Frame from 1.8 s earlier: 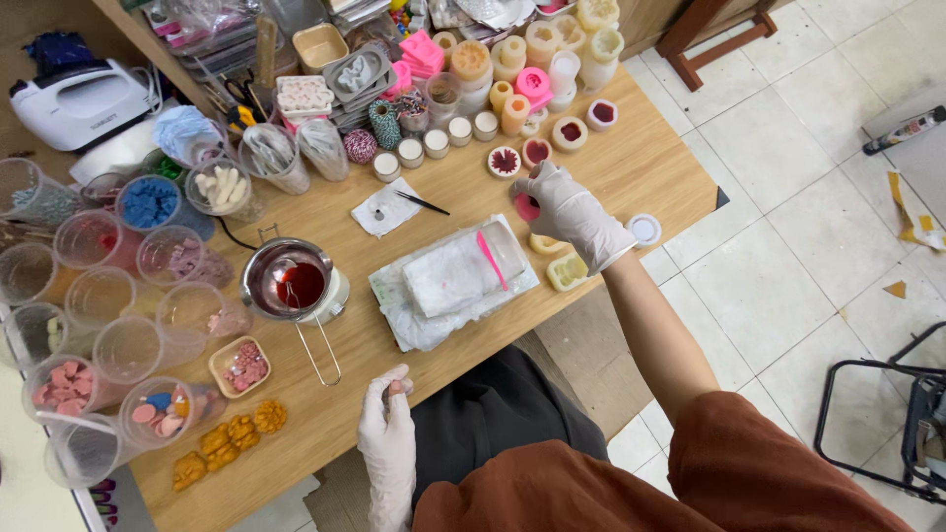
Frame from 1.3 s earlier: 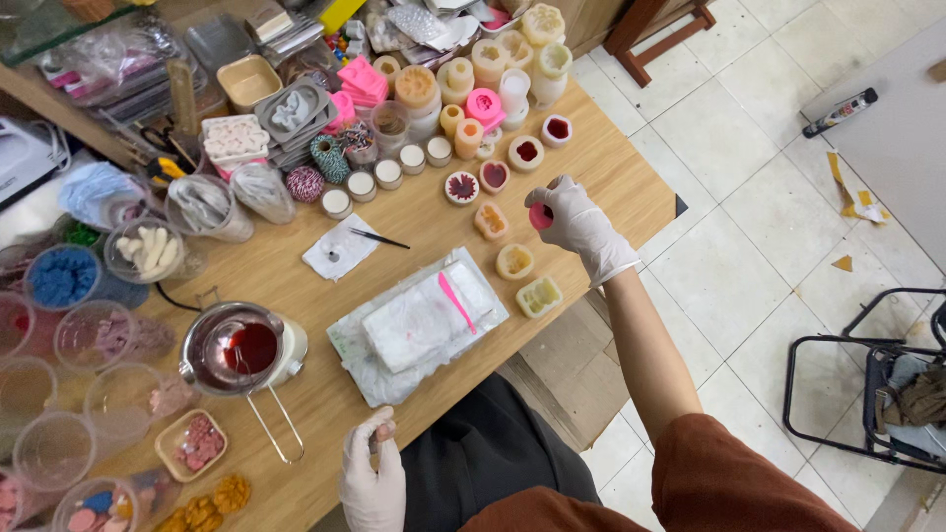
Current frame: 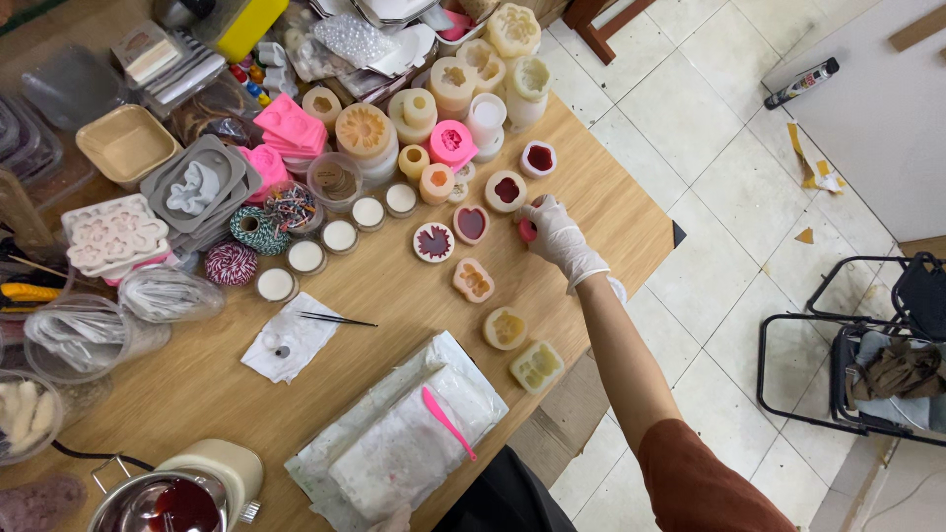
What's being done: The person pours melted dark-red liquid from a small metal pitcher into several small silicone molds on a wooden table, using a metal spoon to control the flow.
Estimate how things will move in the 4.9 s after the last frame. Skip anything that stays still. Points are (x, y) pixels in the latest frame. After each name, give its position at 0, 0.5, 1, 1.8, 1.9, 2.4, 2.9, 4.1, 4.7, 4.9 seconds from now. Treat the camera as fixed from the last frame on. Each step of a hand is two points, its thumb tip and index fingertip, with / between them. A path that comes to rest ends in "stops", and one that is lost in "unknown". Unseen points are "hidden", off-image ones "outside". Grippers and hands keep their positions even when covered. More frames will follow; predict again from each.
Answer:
round bright pink silicone mold: (529, 231) (525, 230) (555, 239) stops
right hand: (534, 243)/(517, 218) (527, 250)/(514, 216) (553, 367)/(550, 355) (561, 394)/(556, 383) (555, 388)/(551, 374) (532, 390)/(541, 355) stops

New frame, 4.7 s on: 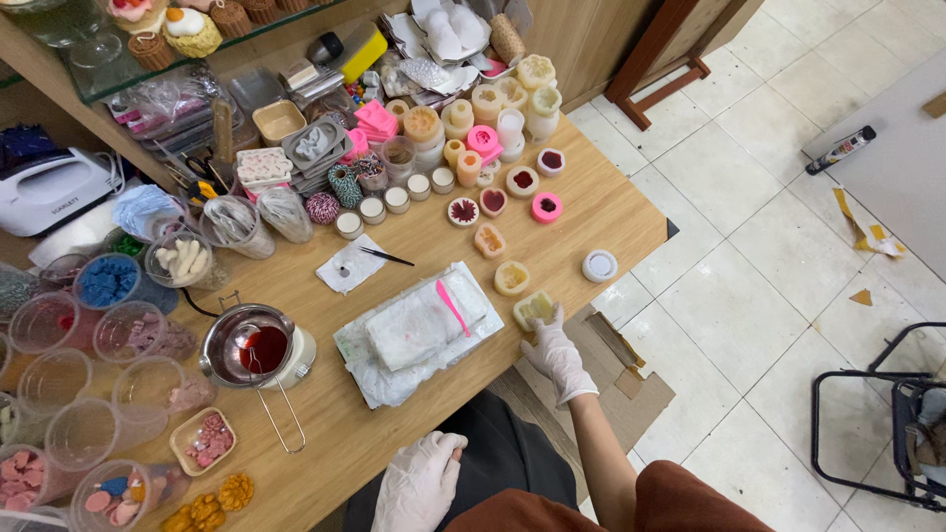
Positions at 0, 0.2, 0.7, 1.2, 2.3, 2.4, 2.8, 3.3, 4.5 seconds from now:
pale yellow-green rectangular silicone mold: (534, 309) (534, 309) (534, 309) (534, 309) (533, 315) (534, 317) (519, 303) (373, 406) (519, 287)
left hand: (460, 453)/(460, 444) (459, 455)/(460, 443) (459, 456)/(461, 445) (460, 453)/(462, 442) (451, 454)/(451, 447) (445, 455)/(445, 447) (427, 454)/(427, 442) (342, 435)/(372, 391) (359, 438)/(376, 422)
right hand: (524, 344)/(532, 317) (524, 345)/(532, 317) (523, 347)/(532, 318) (523, 344)/(532, 317) (524, 332)/(531, 322) (525, 327)/(533, 323) (520, 328)/(522, 314) (430, 405)/(404, 400) (516, 319)/(518, 308)

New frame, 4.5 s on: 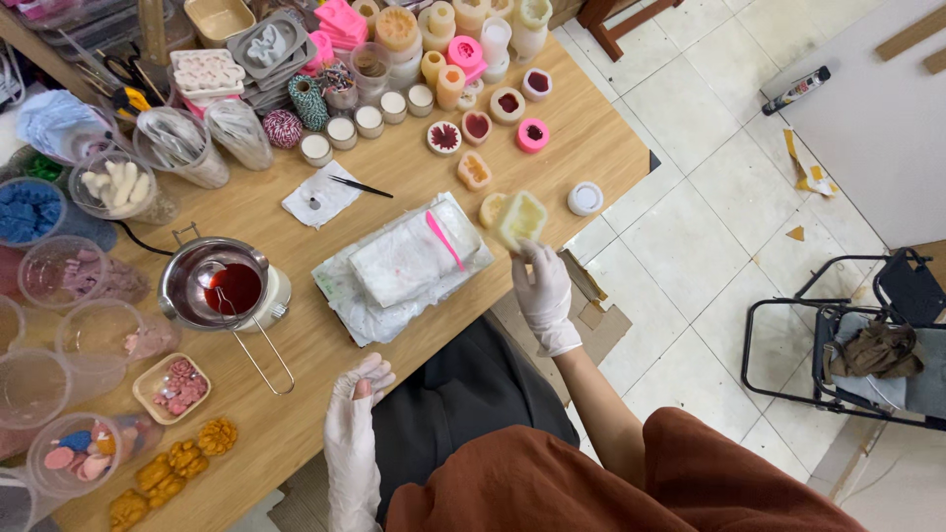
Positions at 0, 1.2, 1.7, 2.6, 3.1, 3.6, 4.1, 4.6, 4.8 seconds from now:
peach oblong silicone mold: (473, 170) (469, 171) (469, 139) (351, 280) (372, 281) stops
small metal pitcher with wire handle: (216, 284) (216, 284) (216, 284) (224, 309) (287, 344) (314, 334) (328, 322) (320, 299) (322, 289)
small metal spoon: (222, 299) (222, 299) (222, 299) (222, 299) (312, 329) (351, 327) (369, 307) (353, 272) (360, 269)
left hand: (359, 377)/(373, 360) (338, 388)/(350, 371) (287, 395)/(286, 378) (255, 376)/(297, 379) (288, 424)/(333, 443) (316, 422)/(353, 445) (327, 408)/(357, 432) (322, 389)/(346, 401) (322, 379)/(346, 391)
right hand: (514, 254)/(518, 242) (469, 196)/(471, 168) (471, 161)/(473, 152) (348, 326)/(324, 312) (319, 354)/(303, 354) (364, 387)/(358, 357) (357, 281)/(339, 268) (375, 264)/(350, 257) (372, 237)/(362, 235)

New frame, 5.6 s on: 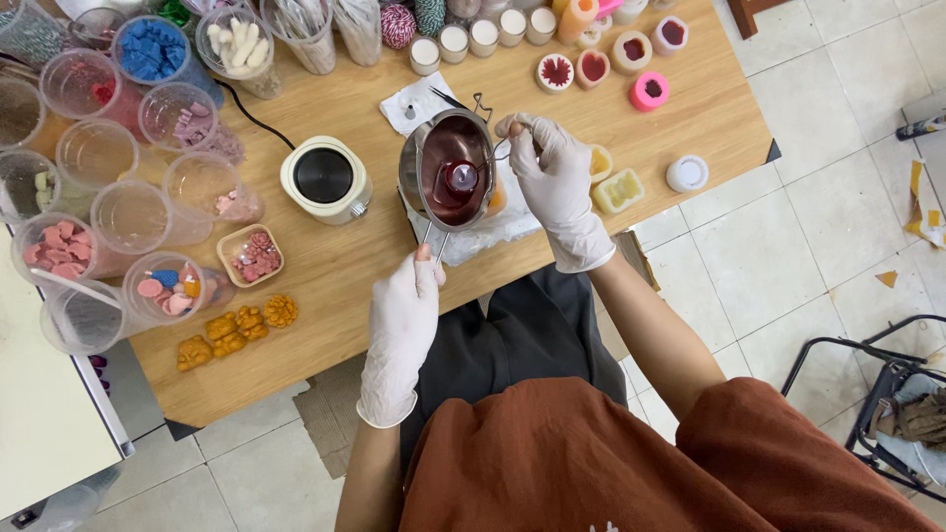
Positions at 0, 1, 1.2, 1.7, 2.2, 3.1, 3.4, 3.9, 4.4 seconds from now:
small metal pitcher with wire handle: (449, 168) (442, 160) (434, 158) (427, 151) (424, 152) (433, 158) (454, 166) stops
small metal spoon: (467, 174) (479, 172) (484, 173) (498, 182) (501, 174) (479, 156) (467, 148) (472, 178) (475, 175)
left hand: (424, 249)/(437, 282) (419, 240)/(432, 274) (413, 237)/(426, 270) (406, 233)/(419, 264) (404, 232)/(418, 264) (413, 239)/(425, 272) (428, 249)/(438, 275) stops
right hand: (516, 128)/(507, 126) (532, 127)/(522, 127) (542, 130)/(532, 127) (550, 146)/(543, 140) (539, 153)/(531, 144) (541, 130)/(530, 124) (502, 154)/(493, 137) (515, 134)/(510, 130) (527, 126)/(520, 124)

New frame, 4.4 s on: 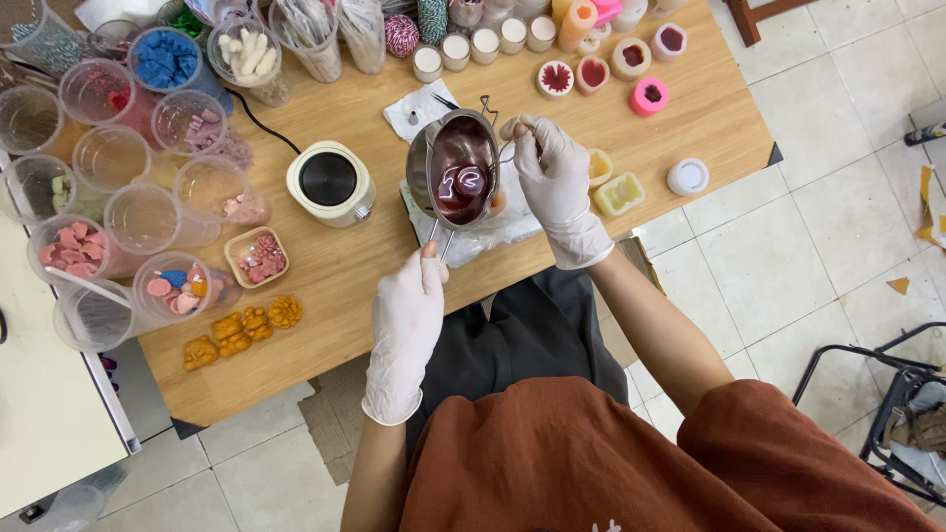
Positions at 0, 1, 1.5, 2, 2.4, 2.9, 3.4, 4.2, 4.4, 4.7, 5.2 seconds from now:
small metal pitcher with wire handle: (454, 168) (424, 158) (425, 161) (429, 162) (446, 168) (450, 169) (447, 170) (423, 164) (423, 165) (424, 165) (440, 169)
small metal spoon: (471, 179) (493, 183) (493, 172) (488, 166) (455, 156) (462, 178) (466, 174) (494, 175) (494, 169) (490, 174) (465, 160)
left hand: (431, 249)/(441, 277) (408, 237)/(417, 263) (408, 238)/(417, 263) (410, 239)/(421, 264) (423, 249)/(431, 273) (429, 249)/(432, 275) (426, 247)/(430, 272) (403, 238)/(412, 265) (402, 239)/(411, 267) (404, 239)/(412, 268) (417, 247)/(422, 270)
right hand: (521, 129)/(514, 128) (544, 143)/(536, 136) (520, 172)/(505, 164) (529, 142)/(520, 138) (487, 155)/(476, 141) (506, 131)/(499, 129) (516, 127)/(506, 126) (529, 147)/(522, 141) (523, 159)/(512, 152) (514, 197)/(493, 184) (504, 141)/(495, 130)

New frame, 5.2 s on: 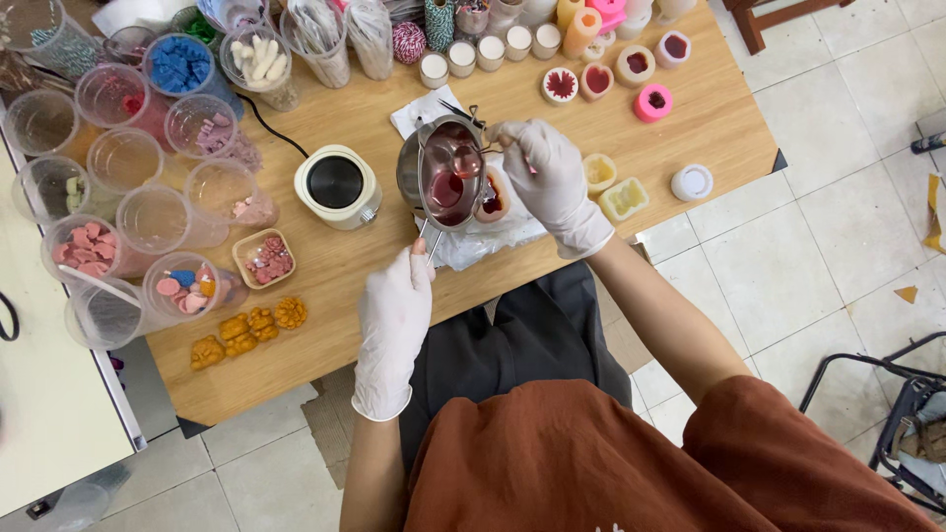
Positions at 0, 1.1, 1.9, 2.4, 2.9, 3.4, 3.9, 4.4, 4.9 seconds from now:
small metal pitcher with wire handle: (443, 171) (450, 175) (428, 167) (433, 168) (454, 173) (433, 175) (429, 176) (435, 178) (441, 192)
small metal spoon: (469, 163) (478, 180) (493, 173) (491, 171) (462, 182) (484, 176) (494, 174) (481, 169) (461, 190)
left hand: (421, 248)/(425, 272) (425, 245)/(430, 269) (405, 238)/(414, 267) (412, 239)/(418, 268) (432, 250)/(429, 268) (414, 249)/(415, 267) (409, 247)/(412, 267) (417, 250)/(415, 266) (430, 265)/(422, 280)
right hand: (507, 144)/(498, 133) (530, 129)/(518, 131) (519, 178)/(508, 168) (529, 147)/(521, 141) (490, 160)/(486, 153) (535, 132)/(524, 136) (520, 207)/(501, 193) (520, 159)/(516, 154) (479, 176)/(473, 174)

